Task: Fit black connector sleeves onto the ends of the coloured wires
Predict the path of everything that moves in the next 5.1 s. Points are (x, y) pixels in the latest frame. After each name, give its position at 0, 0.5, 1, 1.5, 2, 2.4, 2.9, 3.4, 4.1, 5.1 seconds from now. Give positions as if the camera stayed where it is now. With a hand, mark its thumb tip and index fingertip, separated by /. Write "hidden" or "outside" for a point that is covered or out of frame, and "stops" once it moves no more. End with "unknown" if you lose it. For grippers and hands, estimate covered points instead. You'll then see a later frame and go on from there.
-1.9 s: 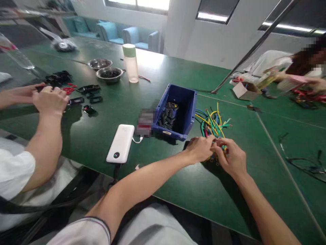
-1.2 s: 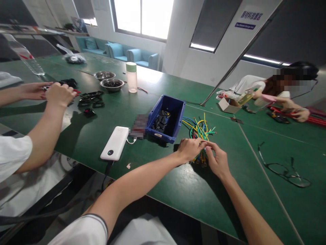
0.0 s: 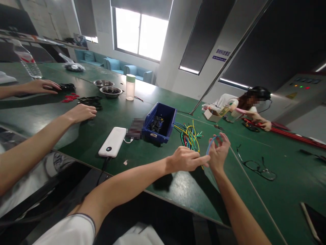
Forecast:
blue wire with ring terminal: (210, 144) (209, 135) (209, 139) (206, 142) (208, 141) (213, 142) (214, 144) (214, 145) (205, 145) (215, 146)
black connector sleeve: hidden hidden hidden hidden (173, 129) (190, 145) (189, 146) (188, 148) (189, 149) (188, 146)
left hand: (205, 165)/(209, 160) (199, 155)/(204, 150) (181, 130)/(177, 130) (177, 129)/(172, 129) (175, 129)/(174, 125) (190, 146)/(197, 143) (191, 148)/(191, 148) (194, 151)/(194, 149) (194, 152)/(195, 149) (191, 149)/(193, 147)
right hand: (211, 140)/(219, 134) (210, 140)/(207, 136) (203, 144)/(203, 142) (202, 145)/(200, 144) (205, 144)/(203, 143) (209, 142)/(208, 142) (212, 142)/(212, 144) (213, 142)/(213, 145) (205, 144)/(204, 146) (216, 142)/(215, 145)

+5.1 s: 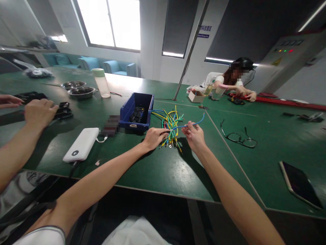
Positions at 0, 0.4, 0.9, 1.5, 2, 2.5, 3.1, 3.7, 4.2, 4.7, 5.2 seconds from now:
black connector sleeve: (165, 132) (164, 131) (164, 131) (164, 132) (166, 131) (167, 128) (169, 129) (169, 129) (170, 130) (172, 130) (177, 129)
left hand: (168, 134)/(170, 132) (168, 133)/(169, 130) (168, 133)/(169, 129) (169, 134)/(169, 129) (169, 134)/(171, 129) (165, 132)/(166, 128) (166, 132)/(168, 128) (167, 133)/(169, 129) (167, 134)/(169, 130) (168, 135)/(170, 128) (161, 130)/(165, 129)
right hand: (189, 122)/(192, 124) (188, 122)/(191, 124) (186, 123)/(190, 125) (183, 125)/(186, 126) (180, 126)/(184, 127) (183, 125)/(187, 127) (182, 125)/(186, 127) (182, 126)/(186, 127) (182, 126)/(186, 127) (182, 125)/(186, 124) (188, 124)/(190, 122)

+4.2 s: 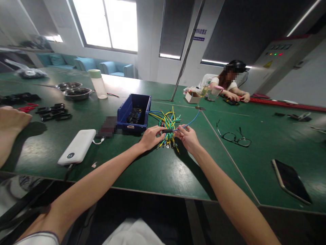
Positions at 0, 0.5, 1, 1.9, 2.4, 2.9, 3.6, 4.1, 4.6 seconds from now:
blue wire with ring terminal: (184, 127) (184, 126) (188, 125) (203, 121) (205, 125) (206, 129) (208, 131) (209, 134) (209, 134)
black connector sleeve: (167, 131) (169, 130) (174, 129) (189, 132) (197, 139) (205, 143) (210, 147) (212, 150) (212, 149)
yellow-green wire with ring terminal: hidden hidden hidden hidden hidden hidden hidden (161, 124) (158, 118)
left hand: (165, 134)/(166, 130) (165, 135)/(167, 129) (158, 131)/(162, 129) (158, 134)/(164, 132) (160, 134)/(164, 132) (158, 134)/(163, 135) (159, 136)/(160, 130) (153, 125)/(154, 123) (148, 115)/(146, 113)
right hand: (179, 126)/(182, 127) (179, 125)/(183, 124) (185, 124)/(187, 122) (197, 123)/(197, 123) (200, 128)/(200, 129) (204, 134)/(204, 136) (206, 139)/(208, 138) (209, 140)/(210, 141) (209, 139)/(210, 139)

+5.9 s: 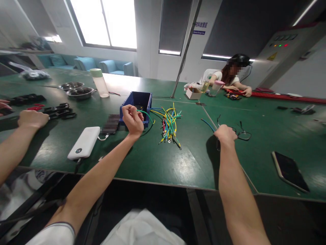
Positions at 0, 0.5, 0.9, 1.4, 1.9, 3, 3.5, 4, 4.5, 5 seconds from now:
yellow-green wire with ring terminal: (147, 114) (139, 109) (142, 112) (149, 112) (169, 121) (189, 121) (191, 121) stops
left hand: (133, 106)/(135, 109) (115, 102)/(119, 105) (116, 103)/(119, 105) (123, 107)/(126, 107) (145, 111)/(147, 113) (151, 111)/(150, 115) (140, 116)/(140, 116) (140, 119)/(138, 120) (140, 116)/(138, 118) (141, 116)/(138, 119)

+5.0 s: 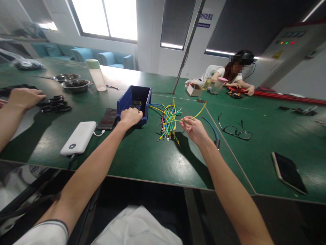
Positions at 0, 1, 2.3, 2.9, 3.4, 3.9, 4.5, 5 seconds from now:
black connector sleeve: hidden hidden hidden (137, 112) (139, 111) (139, 113) (142, 115) (142, 120)
left hand: (139, 112)/(136, 115) (139, 110)/(135, 114) (137, 112)/(138, 110) (139, 112)/(140, 110) (138, 112)/(141, 112) (142, 112)/(142, 110) (145, 113)/(146, 111) (145, 118)/(147, 117)

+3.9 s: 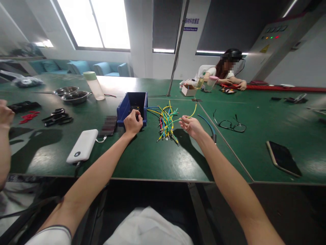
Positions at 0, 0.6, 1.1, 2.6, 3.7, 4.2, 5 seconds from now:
yellow-green wire with ring terminal: (188, 118) (190, 118) (188, 118) (188, 118) (184, 119) (181, 120) (177, 121)
black connector sleeve: (138, 117) (141, 118) (141, 123) (154, 128) (152, 130) stops
left hand: (140, 116)/(140, 114) (143, 117)/(144, 114) (144, 121)/(145, 119) (157, 131)/(156, 128) stops
right hand: (183, 118)/(184, 117) (183, 118)/(185, 117) (182, 118)/(184, 117) (181, 118)/(183, 117) (178, 118)/(181, 118) (175, 120)/(178, 119) (173, 122)/(175, 120)

